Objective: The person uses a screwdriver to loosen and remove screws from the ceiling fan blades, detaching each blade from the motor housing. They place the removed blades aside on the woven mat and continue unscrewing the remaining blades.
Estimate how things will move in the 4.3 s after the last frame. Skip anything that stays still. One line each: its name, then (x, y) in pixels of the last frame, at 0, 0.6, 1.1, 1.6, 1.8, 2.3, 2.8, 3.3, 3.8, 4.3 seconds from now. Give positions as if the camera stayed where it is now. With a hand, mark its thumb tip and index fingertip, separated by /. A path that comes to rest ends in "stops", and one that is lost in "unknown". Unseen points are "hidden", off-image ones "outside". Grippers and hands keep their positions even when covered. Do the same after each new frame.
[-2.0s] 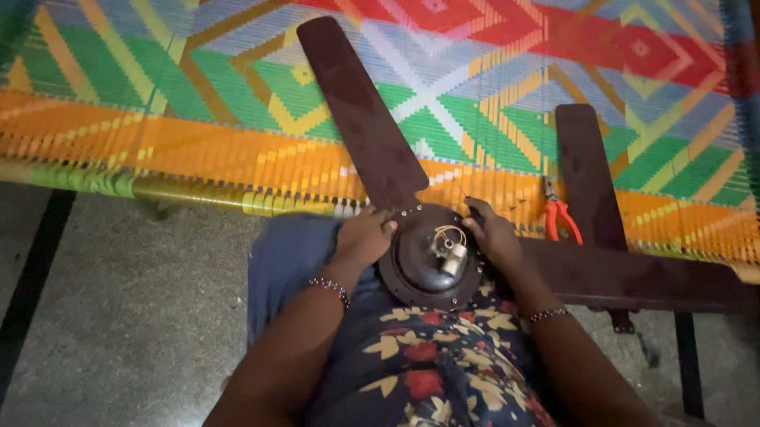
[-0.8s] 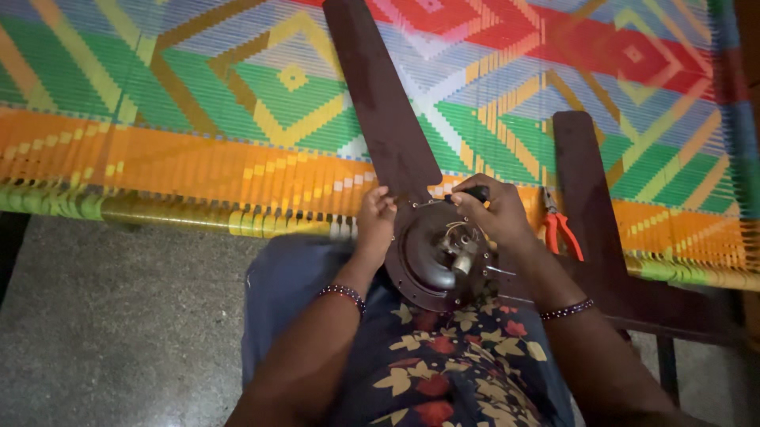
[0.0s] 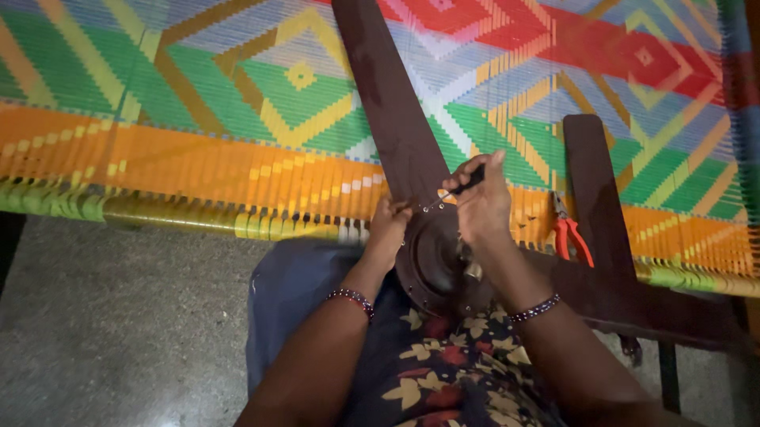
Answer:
black-handled screwdriver: (461, 187) (460, 186) (461, 189) (461, 203) (457, 196) hidden hidden hidden hidden (492, 191)
right hand: (497, 156)/(475, 173) (480, 148)/(480, 185) (471, 170)/(487, 173) (470, 205)/(463, 201) (472, 200)/(463, 199) (469, 229)/(459, 213) (469, 217)/(465, 207) (465, 213)/(463, 209) (452, 214)/(450, 212) (517, 216)/(491, 190)

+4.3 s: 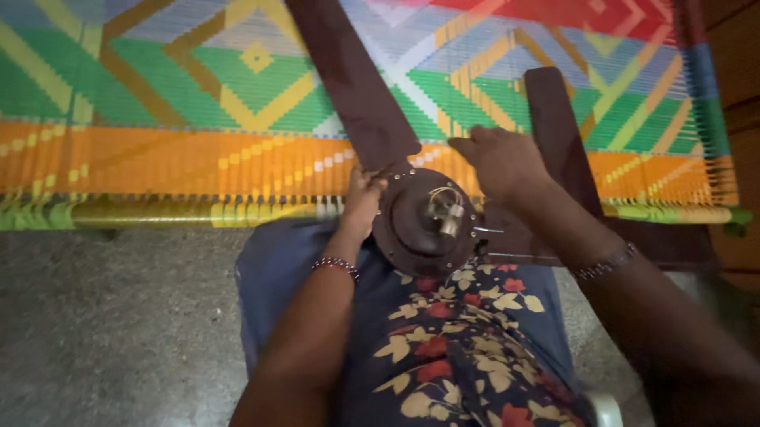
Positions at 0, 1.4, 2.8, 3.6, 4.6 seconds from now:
black-handled screwdriver: (457, 144) (518, 207) (517, 218) (508, 213) (512, 209)
left hand: (384, 180)/(372, 161) (369, 188)/(366, 182) (370, 187)/(366, 181) (371, 186)/(369, 182) (374, 186)/(377, 171)
right hand: (483, 164)/(456, 144) (512, 204)/(515, 192) (549, 192)/(539, 187) (505, 196)/(528, 200) (528, 207)/(525, 190)

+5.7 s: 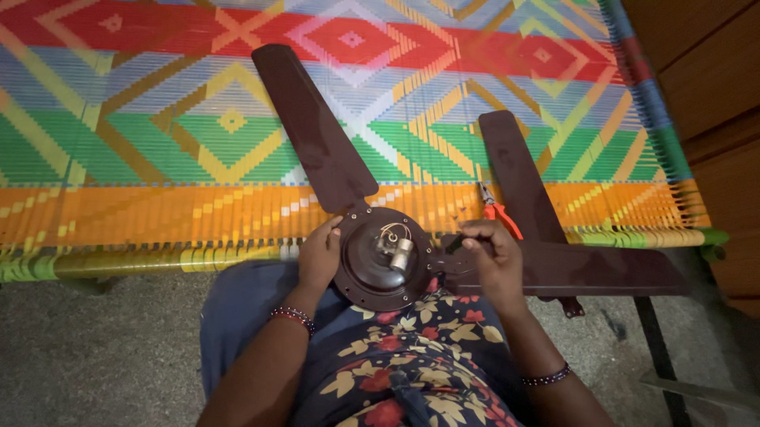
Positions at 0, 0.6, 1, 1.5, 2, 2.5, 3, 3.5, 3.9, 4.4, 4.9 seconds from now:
black-handled screwdriver: (455, 243) (455, 239) (458, 243) (451, 243) (452, 244) (455, 247) (459, 241) (462, 240) (468, 234) (478, 232) (509, 222)
left hand: (336, 230)/(337, 218) (338, 229)/(337, 217) (343, 233)/(347, 216) (342, 236)/(352, 220) (341, 236)/(353, 220) (340, 235)/(350, 219) (342, 235)/(349, 217) (425, 266)/(427, 244) (427, 265)/(426, 262) (426, 261)/(427, 263) (424, 269)/(422, 260)
right hand: (464, 241)/(466, 232) (467, 240)/(467, 223) (472, 239)/(466, 224) (463, 244)/(464, 230) (460, 238)/(460, 234) (453, 244)/(460, 237) (471, 236)/(470, 223) (472, 237)/(472, 224) (477, 235)/(482, 220) (497, 220)/(504, 206) (546, 217)/(549, 213)

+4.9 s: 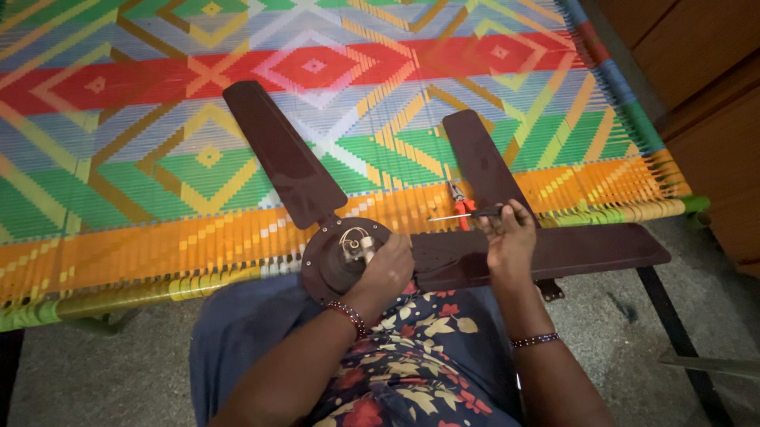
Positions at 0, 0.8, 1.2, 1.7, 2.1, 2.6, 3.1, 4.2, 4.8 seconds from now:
black-handled screwdriver: (475, 215) hidden hidden hidden hidden hidden hidden (435, 223) (424, 225)
left hand: (396, 270)/(394, 262) (388, 254)/(396, 257) (327, 235)/(335, 227) (303, 231)/(307, 225) stops
right hand: (508, 205)/(511, 201) (393, 255)/(393, 246) (434, 201)/(435, 197) (440, 205)/(438, 207) (444, 211)/(445, 210) (435, 211)/(438, 208) (440, 207)/(444, 209) (443, 210)/(446, 195) (426, 215)/(429, 203)

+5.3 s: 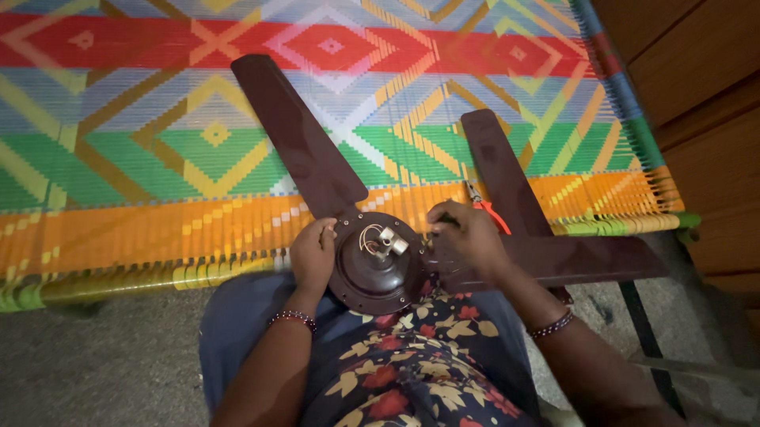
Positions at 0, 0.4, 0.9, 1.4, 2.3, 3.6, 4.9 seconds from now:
black-handled screwdriver: (439, 228) (440, 227) (440, 230) (447, 228) (444, 234) (437, 225) (455, 234)
left hand: (329, 226)/(331, 221) (330, 228)/(334, 224) (330, 229)/(325, 219) (346, 221)/(339, 206) (447, 236)/(451, 221) (447, 232)/(446, 191) (395, 244)/(399, 234)
right hand: (435, 230)/(433, 219) (445, 218)/(438, 218) (464, 196)/(462, 224) (466, 195)/(456, 200) (434, 238)/(439, 227) (439, 231)/(435, 218) (479, 199)/(472, 218)

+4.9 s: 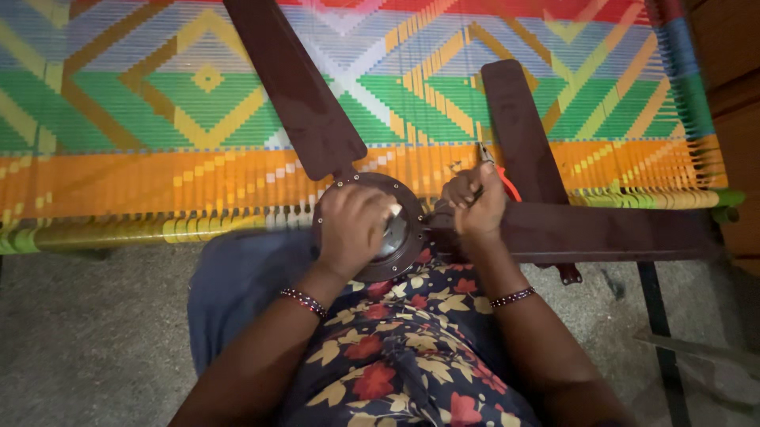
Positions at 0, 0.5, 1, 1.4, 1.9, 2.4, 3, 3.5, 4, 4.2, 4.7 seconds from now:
black-handled screwdriver: (457, 204) (482, 223) (470, 170) (460, 159) (496, 131) (460, 143) (454, 154) (453, 155) (455, 161) (457, 161) (476, 154)
left hand: (386, 213)/(391, 202) (406, 256)/(415, 230) (407, 259)/(415, 232) (407, 260)/(416, 243) (410, 262)/(418, 245) (407, 266)/(419, 244) (410, 259)/(420, 241) stops
right hand: (488, 167)/(478, 188) (431, 199)/(431, 200) (502, 176)/(500, 173) (470, 163)/(470, 154) (491, 141)/(492, 141) (466, 151)/(467, 149) (458, 164)/(458, 162) (459, 164)/(458, 158) (456, 172)/(460, 167) (460, 170)/(461, 164) (472, 174)/(469, 156)

